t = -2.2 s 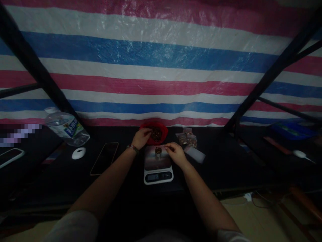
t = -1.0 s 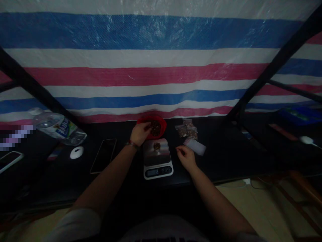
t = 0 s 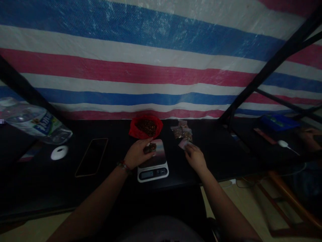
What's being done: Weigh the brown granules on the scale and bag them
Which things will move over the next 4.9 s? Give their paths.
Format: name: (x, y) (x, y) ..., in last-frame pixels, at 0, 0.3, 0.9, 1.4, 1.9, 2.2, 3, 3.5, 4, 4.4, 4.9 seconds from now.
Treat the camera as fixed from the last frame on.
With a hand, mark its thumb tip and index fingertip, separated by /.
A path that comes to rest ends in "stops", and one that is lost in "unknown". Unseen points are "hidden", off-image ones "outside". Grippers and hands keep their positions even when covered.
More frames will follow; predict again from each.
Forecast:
small clear zip bag: (186, 145) (185, 146) (149, 136) (147, 128) (143, 129) (142, 131) (147, 131) (148, 131) (143, 134) (149, 131) (145, 165)
left hand: (154, 152)/(154, 139) (149, 139)/(151, 134) (145, 142)/(147, 135) (141, 133)/(142, 133) (148, 135)/(149, 136) (147, 137)/(148, 138) (148, 140)/(148, 138) (146, 138)/(148, 138) (147, 138)/(149, 139) (146, 135)/(147, 137) (143, 169)/(145, 174)
right hand: (186, 152)/(185, 147) (187, 153)/(184, 151) (155, 133)/(152, 133) (153, 132)/(149, 130) (149, 138)/(147, 134) (149, 138)/(145, 137) (149, 139)/(149, 141) (147, 139)/(149, 141) (150, 137)/(150, 140) (155, 132)/(155, 135) (154, 161)/(142, 160)

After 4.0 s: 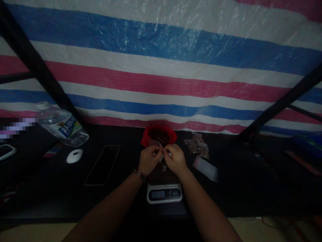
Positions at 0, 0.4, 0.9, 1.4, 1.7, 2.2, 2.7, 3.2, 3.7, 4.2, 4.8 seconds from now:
small clear zip bag: (157, 146) (165, 143) (160, 184) (157, 203) (155, 201) (136, 172) (144, 155) (143, 158) (143, 159) (143, 158) (145, 161)
handful of brown granules: hidden hidden hidden hidden hidden hidden hidden (160, 139) (163, 142) (173, 161) (168, 162)
left hand: (161, 151)/(162, 152) (161, 148)/(161, 150) (158, 190)/(159, 197) (159, 222)/(167, 188) (163, 215)/(163, 183) (145, 178)/(138, 159) (150, 159)/(147, 146) (149, 162)/(148, 151) (149, 163)/(148, 152) (149, 163)/(148, 152) (150, 167)/(151, 156)
right hand: (164, 150)/(164, 153) (171, 145)/(170, 149) (170, 182)/(157, 179) (157, 207)/(154, 196) (158, 209)/(152, 198) (178, 150)/(172, 147) unknown

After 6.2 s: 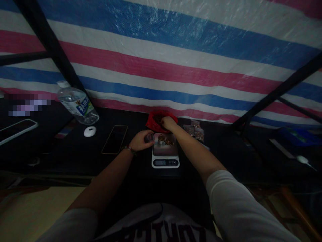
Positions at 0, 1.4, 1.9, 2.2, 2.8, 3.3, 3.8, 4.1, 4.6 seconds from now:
right hand: (163, 123)/(161, 123) (171, 134)/(168, 134) (174, 133)/(173, 132) (176, 132)/(174, 131) (169, 125)/(169, 125) (174, 140)/(172, 139) (174, 136)/(170, 136) (179, 131)/(176, 130) (179, 133)/(176, 132)

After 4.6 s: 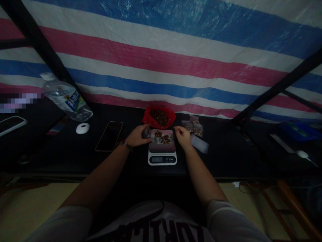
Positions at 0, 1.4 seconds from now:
right hand: (176, 129)/(173, 128) (160, 124)/(157, 123)

